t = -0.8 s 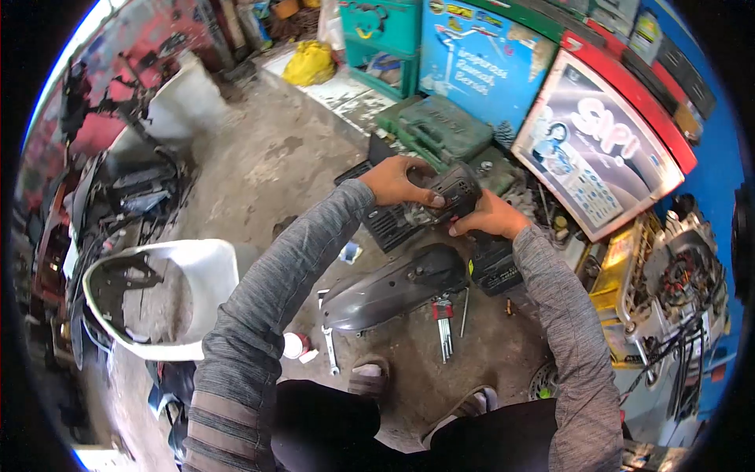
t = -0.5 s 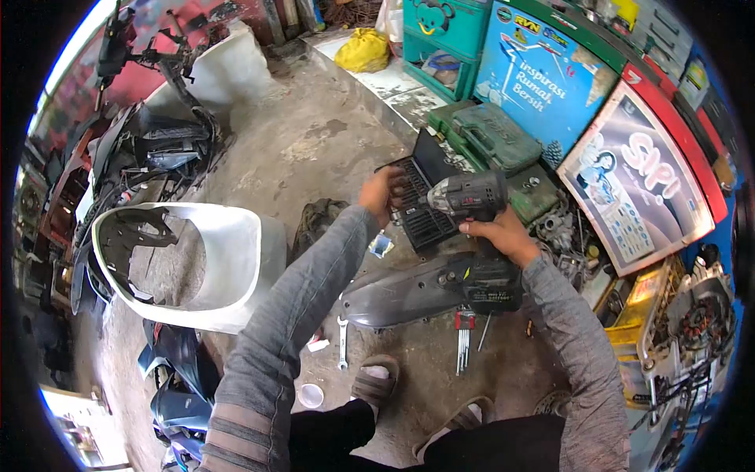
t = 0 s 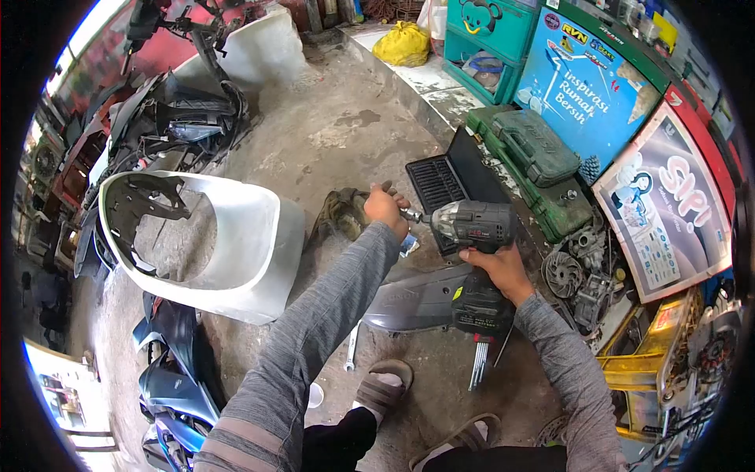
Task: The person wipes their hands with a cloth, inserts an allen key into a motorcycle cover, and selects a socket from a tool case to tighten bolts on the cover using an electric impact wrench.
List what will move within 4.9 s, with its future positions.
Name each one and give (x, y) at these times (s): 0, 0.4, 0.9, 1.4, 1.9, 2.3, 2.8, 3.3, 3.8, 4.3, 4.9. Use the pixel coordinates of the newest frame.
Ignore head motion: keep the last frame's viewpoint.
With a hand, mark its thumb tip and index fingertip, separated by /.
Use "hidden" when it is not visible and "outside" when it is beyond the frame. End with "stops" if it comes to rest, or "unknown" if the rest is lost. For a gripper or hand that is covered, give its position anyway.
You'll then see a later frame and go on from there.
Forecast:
black cordless impact wrench: (478, 245) (471, 247) (508, 248) (513, 268) (507, 264) (501, 265) (501, 256) (501, 255) (506, 257) (499, 254) (526, 243)
small metal socket: (410, 215) (407, 212) (441, 218) (472, 277) hidden hidden hidden hidden hidden hidden (478, 271)
left hand: (374, 180)/(392, 180) (361, 177)/(376, 186) (444, 209)/(447, 225) (473, 280)/(472, 281) (468, 282)/(470, 279) (457, 291)/(470, 283) (469, 283)/(476, 271) (462, 286)/(474, 270) (472, 279)/(473, 267) (469, 283)/(482, 265) (472, 282)/(484, 264)
right hand: (462, 254)/(467, 236) (453, 257)/(458, 245) (501, 256)/(507, 232) (517, 289)/(533, 275) (513, 286)/(527, 272) (517, 280)/(520, 264) (519, 275)/(524, 264) (514, 281)/(524, 269) (518, 280)/(524, 262) (517, 273)/(516, 254) (537, 275)/(545, 256)

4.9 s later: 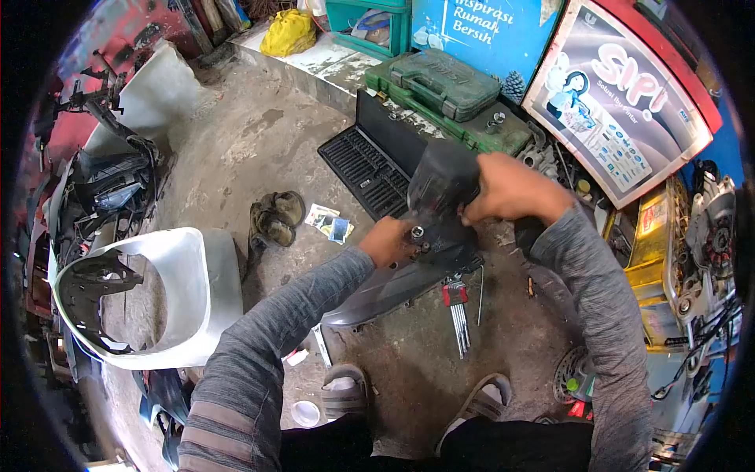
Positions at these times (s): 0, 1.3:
black cordless impact wrench: (451, 185) (479, 239)
right hand: (476, 218)/(480, 192) (478, 251)/(481, 234)

